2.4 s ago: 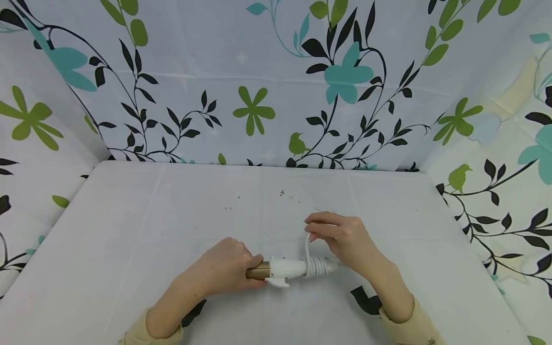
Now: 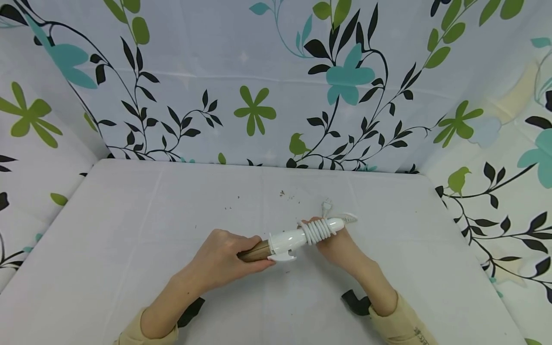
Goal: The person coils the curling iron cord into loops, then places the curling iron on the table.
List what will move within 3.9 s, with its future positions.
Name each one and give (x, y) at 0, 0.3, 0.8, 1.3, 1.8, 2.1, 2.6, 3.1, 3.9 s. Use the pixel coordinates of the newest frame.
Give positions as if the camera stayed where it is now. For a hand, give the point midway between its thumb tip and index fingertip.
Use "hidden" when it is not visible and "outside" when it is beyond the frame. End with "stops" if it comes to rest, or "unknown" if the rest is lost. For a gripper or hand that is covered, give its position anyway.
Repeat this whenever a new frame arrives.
white and gold curling iron with cord: (287, 241) (281, 230) (262, 211) (255, 201) (250, 200) (258, 211) (272, 235) (278, 248) (290, 265)
left hand: (261, 261) (256, 251) (246, 233) (239, 226) (236, 226) (240, 236) (245, 256) (249, 265) (260, 272)

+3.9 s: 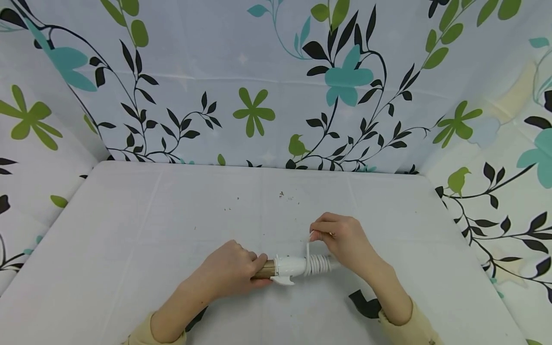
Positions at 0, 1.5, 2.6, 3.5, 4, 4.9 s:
white and gold curling iron with cord: (290, 266) (290, 245) (273, 231) (271, 240) (275, 253) (277, 251)
left hand: (260, 273) (264, 263) (251, 256) (248, 262) (249, 269) (249, 261)
right hand: (305, 235) (300, 237) (305, 240) (292, 237) (295, 241) (295, 261)

